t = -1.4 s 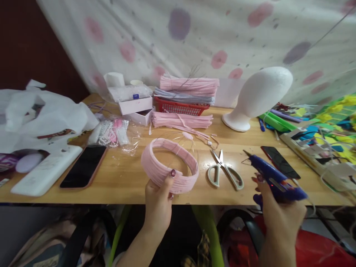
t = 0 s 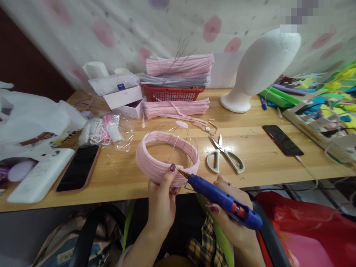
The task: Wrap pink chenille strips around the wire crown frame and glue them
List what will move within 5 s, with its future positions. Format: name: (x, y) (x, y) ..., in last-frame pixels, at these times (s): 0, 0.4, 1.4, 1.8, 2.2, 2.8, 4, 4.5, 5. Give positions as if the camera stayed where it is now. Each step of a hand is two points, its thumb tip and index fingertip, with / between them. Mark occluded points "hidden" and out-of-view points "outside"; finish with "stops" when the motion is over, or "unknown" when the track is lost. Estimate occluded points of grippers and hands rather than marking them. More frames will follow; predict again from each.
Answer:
blue hot glue gun: (224, 200) (225, 202) (275, 165) (267, 157) (262, 154) stops
left hand: (176, 163)/(171, 166) (174, 164)/(170, 166) (175, 168)/(166, 171) (175, 167)/(165, 167) (175, 170)/(165, 170) (175, 173)/(165, 172) (172, 173)/(163, 172) (171, 174)/(162, 172) (168, 172)/(162, 172)
right hand: (208, 201)/(212, 210) (208, 202)/(210, 207) (260, 159)/(254, 166) (259, 153)/(256, 157) (262, 167)/(268, 166) (185, 178)/(186, 167) (186, 176)/(184, 172) (186, 176)/(183, 172) (183, 177)/(182, 173)

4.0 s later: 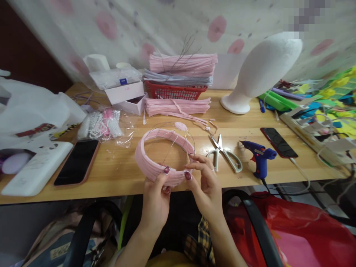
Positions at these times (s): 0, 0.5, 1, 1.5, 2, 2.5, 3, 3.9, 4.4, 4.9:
pink chenille-wrapped wire crown frame: (165, 155) (165, 156) (165, 155) (164, 156) (163, 155) (163, 154) (164, 149) (178, 141) (177, 146) (178, 146)
left hand: (174, 170)/(165, 168) (173, 170)/(164, 168) (170, 169)/(164, 168) (169, 170)/(163, 168) (164, 171)/(159, 166) (162, 173)/(158, 167) (162, 162)/(158, 159) (155, 166)/(133, 149) (157, 151)/(149, 141) (165, 150)/(154, 142)
right hand: (187, 173)/(185, 169) (187, 173)/(184, 170) (184, 174)/(183, 170) (177, 178)/(178, 169) (170, 184)/(174, 168) (173, 180)/(173, 169) (180, 164)/(175, 168) (203, 137)/(200, 148) (200, 140)/(199, 150) (202, 140)/(201, 149)

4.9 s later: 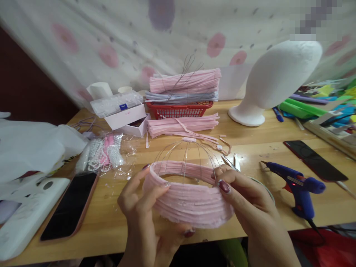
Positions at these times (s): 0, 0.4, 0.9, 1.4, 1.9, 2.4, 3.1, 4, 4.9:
pink chenille-wrapped wire crown frame: (188, 191) (185, 186) (174, 183) (164, 182) (163, 185) (172, 205) (168, 215) (167, 216) (168, 212)
small white square scrap: (219, 148) (219, 148) (219, 148) (220, 144) (245, 133) (226, 218) (225, 220) (216, 225) (217, 221)
left hand: (171, 193)/(156, 185) (181, 216)/(144, 166) (158, 202)/(153, 189) (159, 210)/(155, 190) (161, 207)/(162, 186) (212, 243)/(197, 225) (211, 253)/(201, 244) (209, 254)/(202, 251) (206, 256)/(191, 235)
right hand: (220, 183)/(219, 194) (210, 198)/(211, 180) (193, 218)/(201, 185) (215, 142)/(216, 138) (241, 135)/(238, 137) (234, 228)/(244, 237) (234, 235)/(239, 244) (227, 239)/(232, 256) (229, 235)/(230, 256)

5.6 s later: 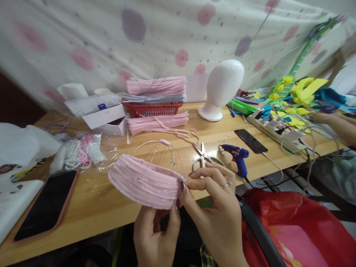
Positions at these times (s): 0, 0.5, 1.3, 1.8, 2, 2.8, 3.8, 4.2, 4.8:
pink chenille-wrapped wire crown frame: (147, 179) (142, 182) (143, 181) (146, 181) (147, 180) (152, 179) (142, 171) (138, 170) (128, 124)
small white square scrap: (181, 181) (176, 181) (168, 181) (166, 183) (167, 184) (170, 186) (173, 190) hidden hidden
left hand: (173, 201)/(172, 198) (167, 200)/(161, 198) (152, 200)/(150, 193) (151, 198)/(151, 191) (150, 197)/(146, 187) (151, 197)/(148, 194) (136, 187)/(132, 183) (130, 186)/(126, 182) (127, 130)/(124, 130)
right hand: (186, 183)/(188, 192) (196, 178)/(194, 182) (185, 178)/(175, 184) (178, 177)/(171, 184) (180, 177)/(173, 184) (181, 184)/(177, 193) (188, 184)/(182, 194) (194, 138)/(191, 127) (154, 90)/(156, 103)

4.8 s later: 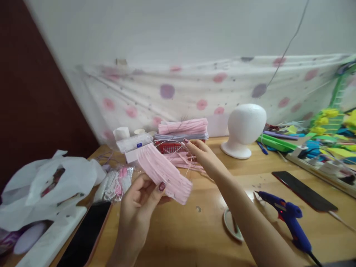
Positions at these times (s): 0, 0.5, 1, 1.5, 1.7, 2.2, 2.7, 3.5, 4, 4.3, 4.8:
pink chenille-wrapped wire crown frame: (166, 172) (178, 133) (183, 135) (184, 136) (185, 136) (187, 135) (194, 131) (192, 135) (191, 137) stops
left hand: (166, 179)/(161, 176) (173, 133)/(171, 130) (182, 129)/(178, 131) (185, 133)/(178, 130) (187, 135)/(180, 125) (188, 138)/(180, 125) (153, 140)/(146, 130) (153, 130)/(150, 125) (156, 128)/(151, 126) (154, 125)/(159, 142) (155, 132)/(155, 144)
right hand: (183, 140)/(183, 148) (204, 112)/(196, 119) (207, 111)/(207, 114) (211, 111)/(213, 114) (211, 111)/(216, 113) (213, 111)/(218, 114) (224, 110)/(227, 114) (218, 110)/(222, 115) (216, 112)/(219, 116) (215, 112)/(217, 116) (213, 111)/(216, 115)

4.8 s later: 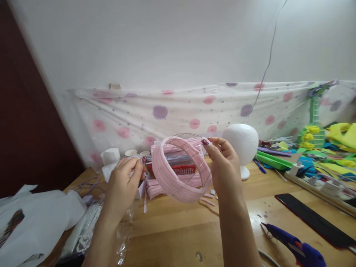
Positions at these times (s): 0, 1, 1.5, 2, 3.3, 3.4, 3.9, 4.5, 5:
pink chenille-wrapped wire crown frame: (182, 168) (155, 205) (152, 211) (151, 213) (154, 214) (154, 214) (155, 213) (180, 179) (175, 219)
right hand: (204, 139)/(208, 141) (188, 148)/(190, 150) (189, 149)/(190, 151) (185, 150)/(188, 151) (185, 149)/(188, 151) (185, 149)/(188, 151) (185, 149)/(188, 151) (201, 143)/(203, 145) (191, 183)/(202, 175)

